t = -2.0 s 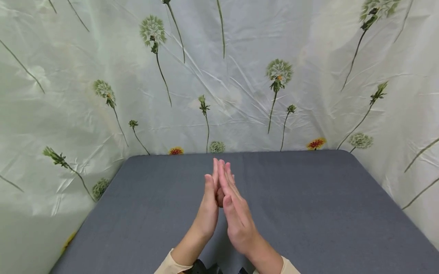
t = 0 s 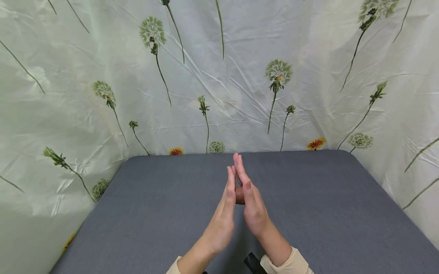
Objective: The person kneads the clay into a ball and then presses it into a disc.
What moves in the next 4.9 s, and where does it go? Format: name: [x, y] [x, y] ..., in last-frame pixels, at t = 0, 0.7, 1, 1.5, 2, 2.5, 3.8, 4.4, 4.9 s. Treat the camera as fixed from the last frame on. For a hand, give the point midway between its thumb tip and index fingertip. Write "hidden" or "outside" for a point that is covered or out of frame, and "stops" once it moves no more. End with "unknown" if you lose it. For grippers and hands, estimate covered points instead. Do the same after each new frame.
brown clay ball: [239, 196] [227, 195] [223, 196] [217, 197] [211, 198] [231, 196] [216, 197] [236, 197] [234, 198]
left hand: [227, 174] [219, 168] [212, 168] [217, 168] [199, 161] [222, 171] [201, 162] [224, 176] [205, 165]
right hand: [239, 168] [228, 175] [225, 177] [222, 180] [212, 187] [230, 172] [219, 182] [235, 170] [213, 189]

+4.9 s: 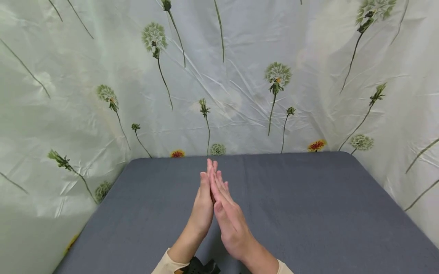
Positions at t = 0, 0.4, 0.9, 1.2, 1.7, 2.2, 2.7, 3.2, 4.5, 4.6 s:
brown clay ball: [234, 198] [233, 199] [216, 201] [240, 201] [214, 200] [235, 199] [215, 198] [237, 200] [225, 203] [225, 204]
left hand: [205, 166] [219, 175] [204, 165] [226, 179] [200, 164] [219, 175] [199, 164] [224, 177] [215, 170] [217, 174]
right hand: [213, 189] [232, 174] [219, 186] [236, 171] [216, 184] [236, 170] [220, 180] [237, 170] [226, 182] [226, 179]

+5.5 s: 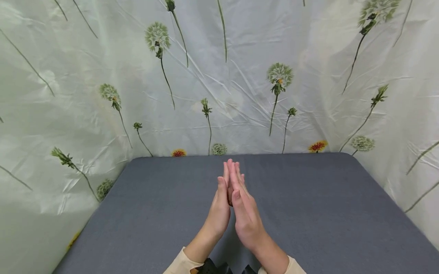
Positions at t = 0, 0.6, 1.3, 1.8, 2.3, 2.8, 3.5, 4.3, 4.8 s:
brown clay ball: [230, 197] [215, 196] [218, 196] [232, 196] [215, 196] [238, 197] [236, 195] [231, 197] [215, 202]
left hand: [221, 168] [203, 161] [204, 163] [225, 173] [204, 162] [226, 176] [221, 172] [216, 170] [201, 162]
right hand: [231, 176] [218, 184] [222, 182] [232, 174] [217, 186] [236, 171] [235, 170] [230, 173] [218, 185]

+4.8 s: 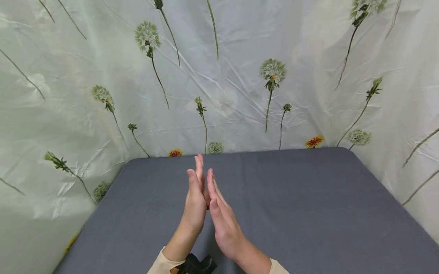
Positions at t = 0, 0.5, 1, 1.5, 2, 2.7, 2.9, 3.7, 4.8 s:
brown clay ball: [208, 201] [235, 197] [209, 198] [229, 197] [223, 197] [214, 197] [225, 196] hidden [233, 195]
left hand: [193, 161] [222, 177] [197, 162] [216, 173] [212, 170] [201, 163] [216, 171] [208, 165] [220, 173]
right hand: [210, 184] [233, 166] [210, 184] [226, 170] [219, 176] [212, 181] [223, 172] [213, 179] [229, 168]

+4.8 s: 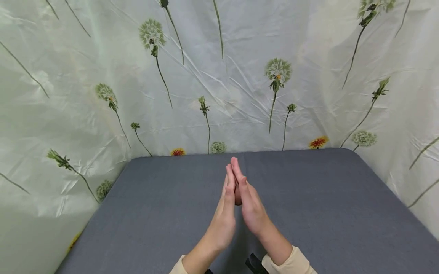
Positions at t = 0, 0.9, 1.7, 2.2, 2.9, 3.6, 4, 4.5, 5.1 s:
brown clay ball: [238, 196] [237, 193] [235, 195] [215, 196] [208, 198] [217, 198] [219, 195] [224, 196] [240, 194]
left hand: [225, 174] [225, 170] [220, 172] [200, 162] [192, 159] [201, 163] [208, 164] [212, 167] [226, 174]
right hand: [234, 169] [234, 168] [232, 169] [215, 185] [213, 190] [220, 181] [217, 183] [224, 177] [236, 168]

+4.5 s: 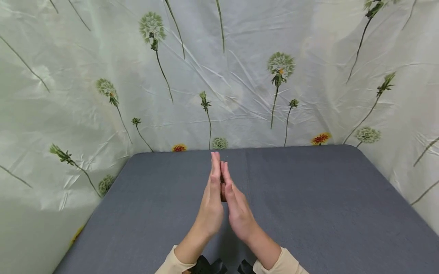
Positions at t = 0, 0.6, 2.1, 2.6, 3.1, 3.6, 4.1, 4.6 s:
brown clay ball: [224, 193] [240, 190] [212, 189] [234, 191] [211, 192] [232, 191] [218, 191] [219, 191]
left hand: [212, 163] [226, 170] [197, 156] [223, 170] [196, 156] [220, 168] [210, 162] [205, 162]
right hand: [224, 173] [236, 164] [211, 184] [232, 167] [211, 186] [230, 169] [218, 179] [221, 176]

